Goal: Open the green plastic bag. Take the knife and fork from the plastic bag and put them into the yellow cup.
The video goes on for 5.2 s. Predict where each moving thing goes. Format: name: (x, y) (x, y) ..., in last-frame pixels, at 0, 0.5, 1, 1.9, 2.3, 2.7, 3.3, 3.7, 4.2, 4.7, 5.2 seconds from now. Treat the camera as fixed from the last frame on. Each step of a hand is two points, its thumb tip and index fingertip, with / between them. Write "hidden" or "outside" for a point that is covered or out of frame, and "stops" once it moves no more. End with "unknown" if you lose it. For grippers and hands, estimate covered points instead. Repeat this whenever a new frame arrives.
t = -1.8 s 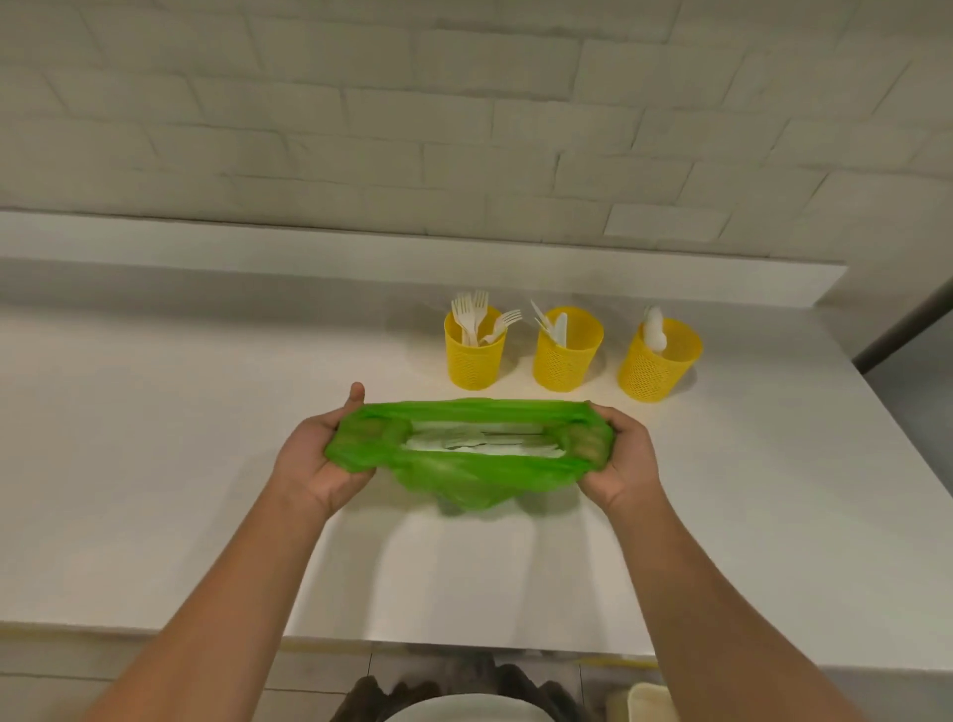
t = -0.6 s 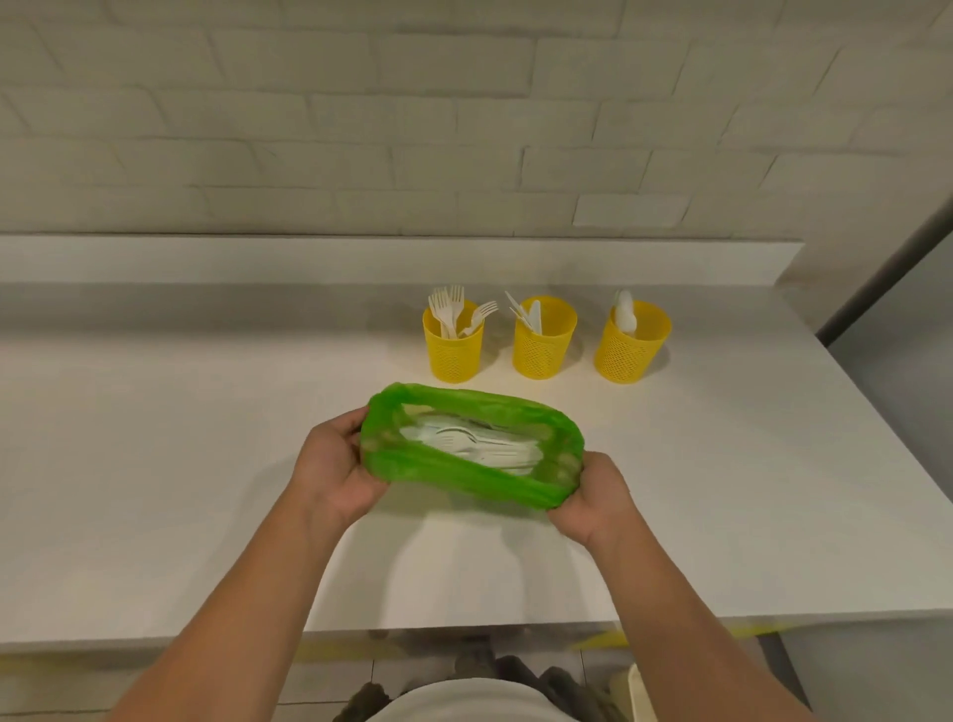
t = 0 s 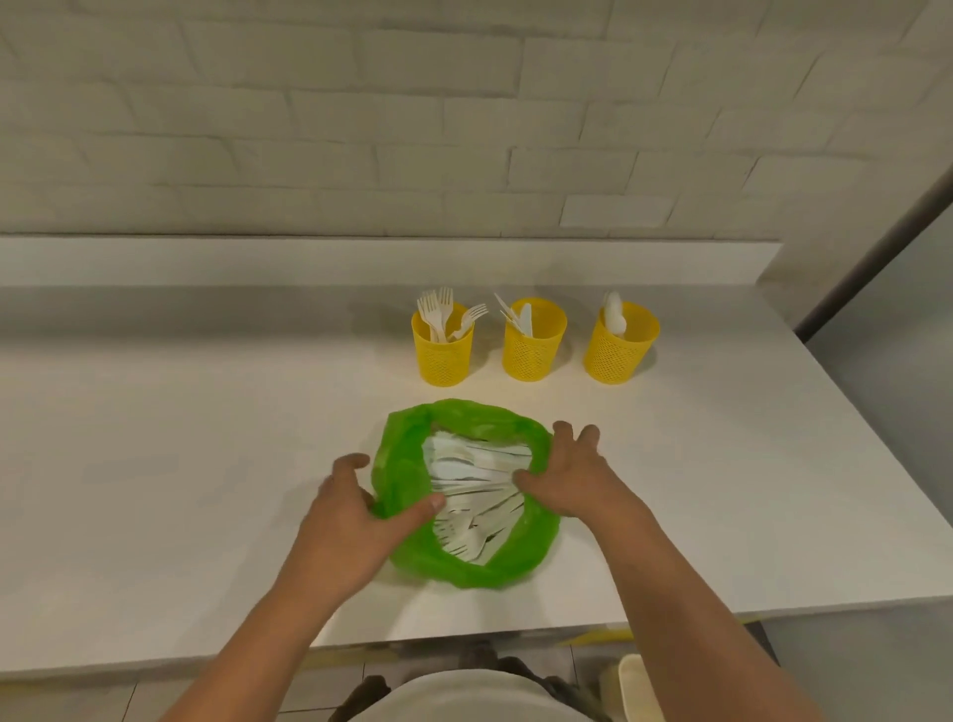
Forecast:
green plastic bag: (466, 493) (426, 456) (381, 495) (401, 496) (380, 506) (387, 520) stops
bunch of white plastic cutlery: (476, 491) (451, 453) (414, 498) (420, 472) (393, 488) (393, 488) (419, 485) (420, 496) (427, 495) (432, 480) (429, 477)
left hand: (439, 502)/(378, 462) (370, 429)/(399, 420) (384, 469)/(297, 451) (365, 408)/(387, 407) (370, 503)/(310, 463) (330, 512)/(267, 447) (432, 510)/(380, 470) (426, 509)/(390, 515) (418, 510)/(389, 524) (428, 507)/(403, 480) (433, 534)/(424, 492)
right hand: (521, 472)/(556, 435) (529, 477)/(509, 451) (449, 429)/(496, 364) (492, 491)/(471, 482) (476, 479)/(481, 457) (440, 490)/(430, 487) (439, 499)/(448, 501) (437, 499)/(453, 516) (446, 502)/(451, 507) (452, 486)/(460, 477) (469, 465)/(465, 467)

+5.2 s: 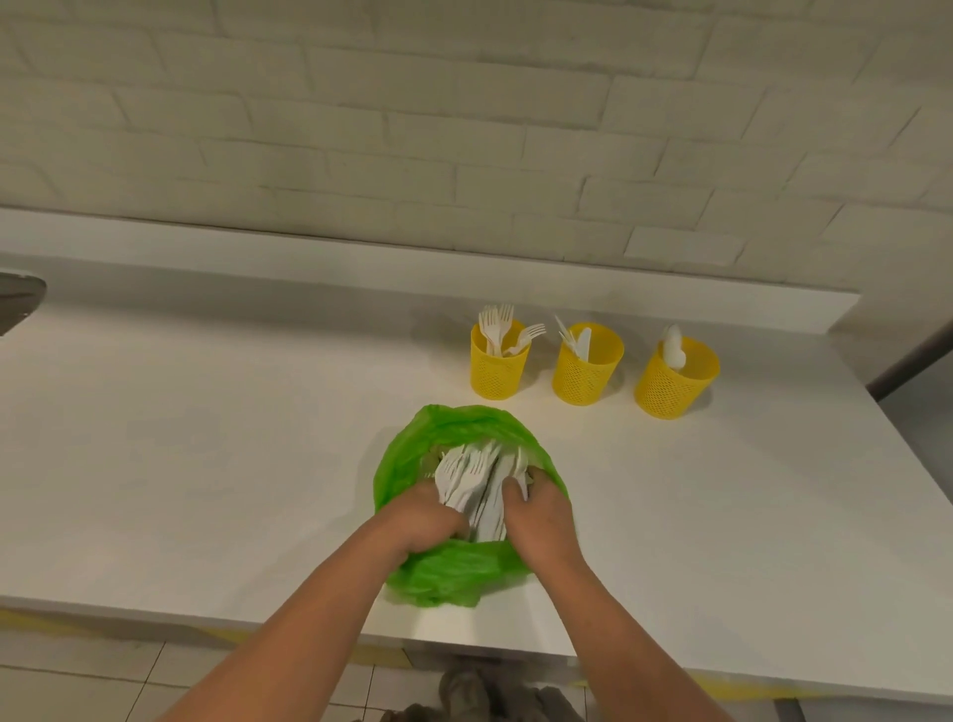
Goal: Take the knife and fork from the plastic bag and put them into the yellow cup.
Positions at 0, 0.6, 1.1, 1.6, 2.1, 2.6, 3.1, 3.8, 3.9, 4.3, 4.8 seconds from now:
bunch of white plastic cutlery: (476, 484) (486, 458) (486, 446) (489, 425) (455, 374) (493, 389) (505, 396) (545, 355) (532, 360) (521, 395) (543, 365)
left hand: (472, 540)/(466, 498) (486, 510)/(481, 485) (485, 498)/(495, 466) (501, 472)/(503, 440) (502, 384)/(493, 379) (544, 424)/(521, 409) (507, 326)/(520, 318) (441, 348)/(487, 353) (451, 349)/(496, 357) (526, 376)/(550, 392) (549, 362)/(569, 356)
right hand: (513, 478)/(508, 480) (532, 387)/(516, 397) (513, 403)/(512, 372) (508, 395)/(499, 368) (467, 453)/(464, 422) (473, 449)/(462, 438) (470, 440)/(486, 432) (488, 355)/(493, 367) (471, 373)/(476, 390) (482, 428)/(489, 420) (563, 370)/(534, 367)

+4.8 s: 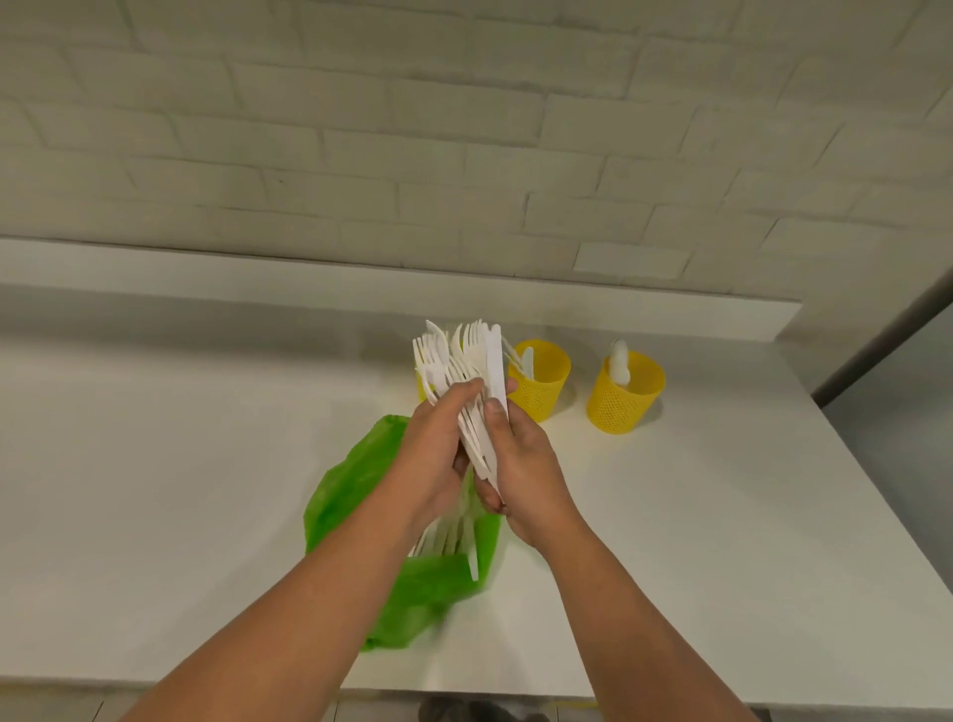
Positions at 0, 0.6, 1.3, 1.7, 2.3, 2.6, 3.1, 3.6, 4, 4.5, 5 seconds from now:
bunch of white plastic cutlery: (466, 395) (536, 390) (508, 394) (497, 384) (487, 370) (493, 369) (491, 367) (496, 372) (506, 367) (513, 376) (513, 391)
few white plastic knives: hidden (556, 374) (547, 374) (539, 366) (542, 348) (537, 353) (538, 350) (554, 357) (591, 329) (576, 316) (574, 326)
left hand: (481, 388)/(504, 381) (558, 374)/(558, 364) (508, 369)/(516, 369) (508, 364)/(513, 365) (505, 355)/(514, 349) (514, 353)/(512, 343) (518, 346)/(513, 343) (518, 351)/(513, 345) (531, 350)/(531, 348) (548, 363)/(548, 358) (545, 371)/(547, 370)
right hand: (494, 397)/(466, 394) (561, 387)/(540, 387) (543, 395)/(528, 398) (533, 385)/(516, 371) (533, 360)/(516, 357) (527, 357)/(512, 349) (532, 355)/(515, 345) (545, 360)/(528, 375) (561, 329)/(559, 334) (538, 336)/(539, 343) (541, 331)/(540, 347)

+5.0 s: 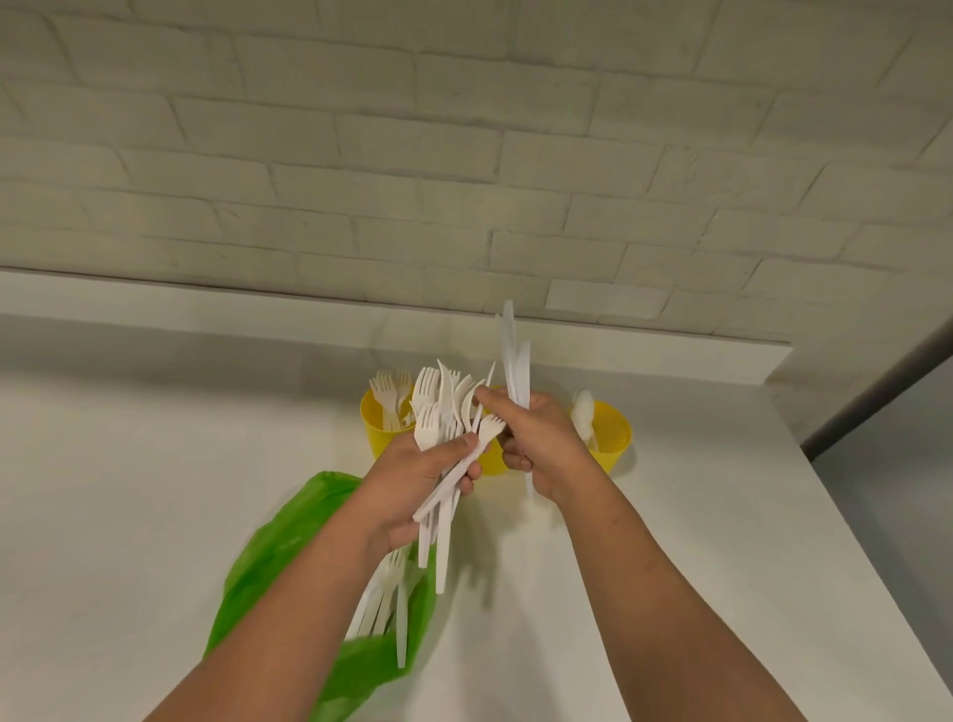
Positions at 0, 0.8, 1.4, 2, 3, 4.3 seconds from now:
bunch of white plastic cutlery: (444, 459) (435, 471) (431, 451) (422, 428) (426, 431) (417, 448)
few white plastic knives: (518, 384) (592, 376) (562, 352) (494, 371) (499, 391) hidden
left hand: (479, 437)/(485, 434) (470, 446)/(478, 451) (473, 436)/(475, 421) (451, 402)/(452, 405) (455, 406)/(463, 411) (459, 454)/(460, 458)
right hand: (480, 389)/(482, 405) (589, 361)/(573, 363) (552, 326)/(539, 355) (481, 374)/(480, 366) (503, 388)/(495, 376) (442, 391)/(429, 378)

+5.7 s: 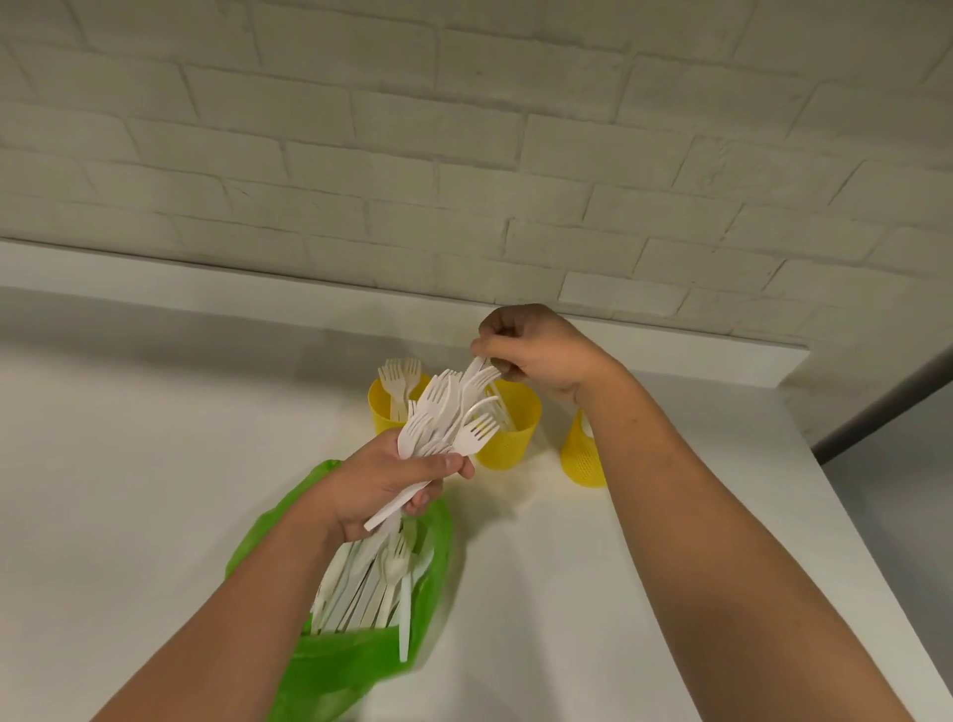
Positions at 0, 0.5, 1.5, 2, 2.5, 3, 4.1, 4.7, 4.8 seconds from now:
bunch of white plastic cutlery: (436, 439) (439, 439) (460, 410) (450, 407) (450, 408) (462, 420) (438, 414) (460, 406) (464, 411)
left hand: (467, 465)/(467, 463) (472, 454)/(472, 450) (492, 420)/(492, 414) (473, 415)/(475, 414) (481, 409)/(486, 398) (494, 434)/(495, 408) (477, 390)/(476, 399) (497, 388)/(449, 346) (472, 357)/(408, 310)
right hand: (473, 352)/(485, 351) (491, 342)/(481, 353) (540, 413)/(522, 397) (524, 394)/(526, 413) (524, 349)/(498, 364) (491, 356)/(518, 308) (472, 390)/(452, 390) (448, 462)/(444, 458) (444, 462)/(443, 460)

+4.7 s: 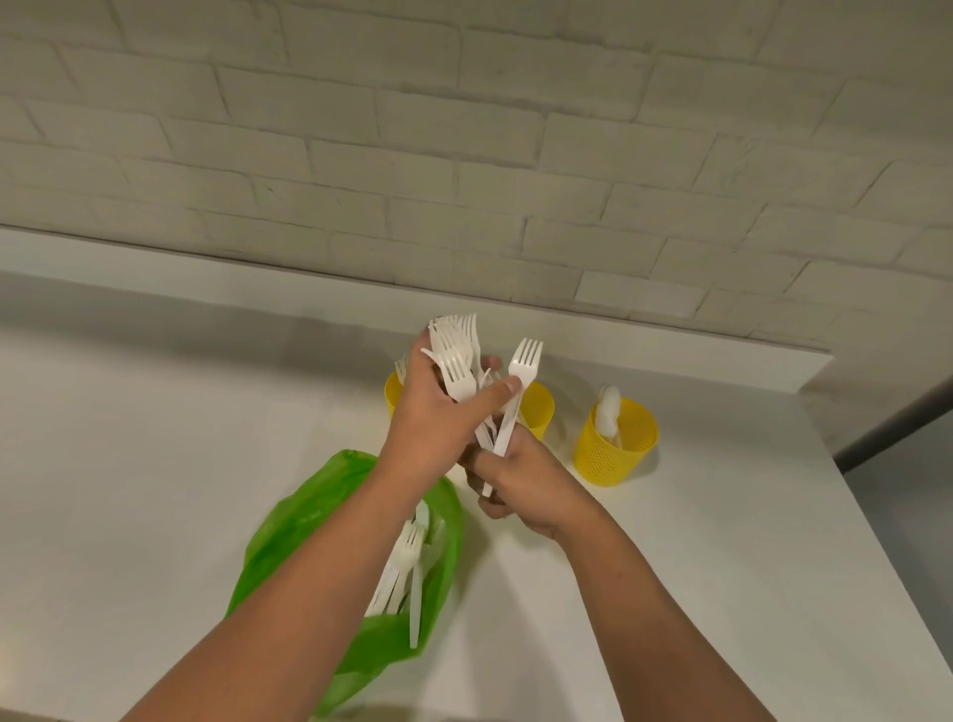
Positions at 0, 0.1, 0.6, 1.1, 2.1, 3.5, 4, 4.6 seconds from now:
bunch of white plastic cutlery: (475, 399) (479, 404) (476, 411) (496, 400) (474, 377) (478, 357) (474, 368) (463, 384)
left hand: (511, 382)/(465, 340) (488, 351)/(426, 304) (466, 346)/(461, 335) (483, 336)/(448, 310) (459, 375)/(465, 376) (418, 393)/(426, 338) (417, 398)/(409, 354) (449, 331)/(448, 322)
right hand: (462, 454)/(457, 450) (458, 454)/(457, 451) (463, 416)/(439, 457) (487, 389)/(457, 419) (474, 383)/(454, 375) (453, 360)/(454, 378) (458, 372)/(448, 392) (447, 383)/(434, 410)

